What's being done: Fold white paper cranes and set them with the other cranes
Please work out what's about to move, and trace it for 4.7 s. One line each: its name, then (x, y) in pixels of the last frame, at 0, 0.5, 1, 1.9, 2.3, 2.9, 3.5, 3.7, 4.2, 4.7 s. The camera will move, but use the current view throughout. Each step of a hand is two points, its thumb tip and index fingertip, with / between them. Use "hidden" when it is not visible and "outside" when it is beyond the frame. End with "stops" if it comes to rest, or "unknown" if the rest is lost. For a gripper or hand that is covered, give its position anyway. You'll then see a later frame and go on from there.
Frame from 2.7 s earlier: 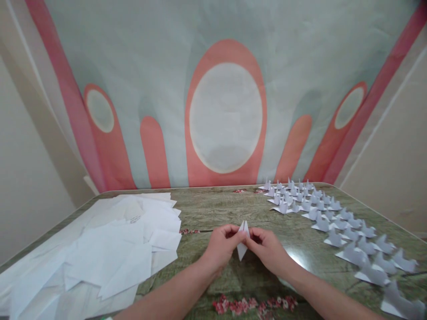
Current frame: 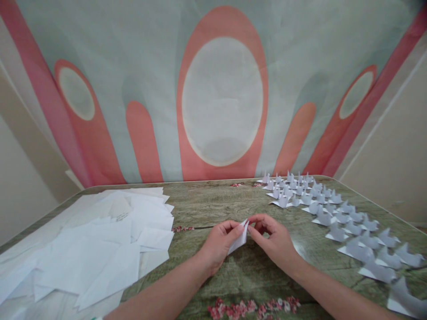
right hand: (250, 228)/(248, 224) (253, 231)/(250, 228) (252, 229)/(247, 230) stops

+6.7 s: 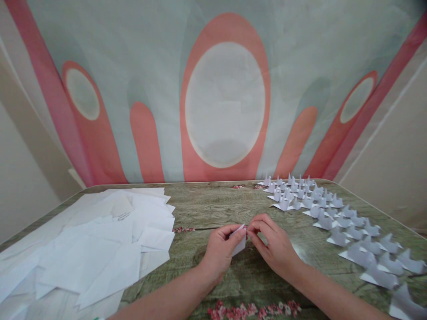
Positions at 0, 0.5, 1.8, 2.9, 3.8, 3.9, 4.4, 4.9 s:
right hand: (252, 232)/(249, 235) (251, 233)/(251, 236) (253, 230)/(251, 237) (248, 235)/(252, 245) (253, 233)/(247, 232) (253, 233)/(248, 232) stops

